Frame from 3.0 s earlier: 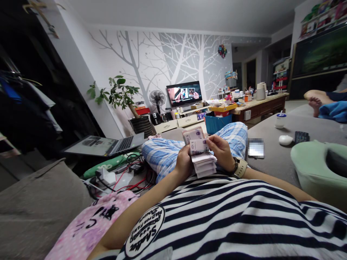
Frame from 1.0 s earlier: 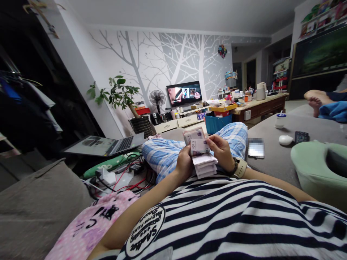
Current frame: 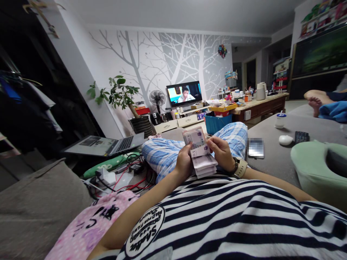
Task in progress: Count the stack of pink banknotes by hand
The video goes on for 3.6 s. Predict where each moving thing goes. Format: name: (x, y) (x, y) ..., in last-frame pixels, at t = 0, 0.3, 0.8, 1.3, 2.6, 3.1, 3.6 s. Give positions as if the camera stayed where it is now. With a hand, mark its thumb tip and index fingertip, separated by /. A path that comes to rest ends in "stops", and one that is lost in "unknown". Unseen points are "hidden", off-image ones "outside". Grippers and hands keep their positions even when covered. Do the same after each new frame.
left hand: (195, 139)/(197, 139) (195, 139)/(196, 142) (202, 143)/(198, 137) (192, 136)/(198, 136) (195, 141)/(195, 145) unknown
right hand: (205, 139)/(208, 150) (206, 136)/(209, 148) (202, 137)/(208, 145) (202, 137)/(209, 146) (200, 145)/(202, 149) stops

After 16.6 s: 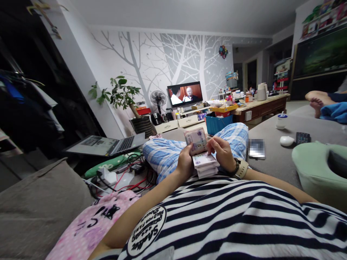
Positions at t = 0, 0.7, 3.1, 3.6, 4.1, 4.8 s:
left hand: (194, 137)/(198, 139) (198, 140)/(200, 138) (200, 144)/(199, 143) (197, 140)/(199, 143) (197, 144)/(196, 148) (197, 145)/(198, 151)

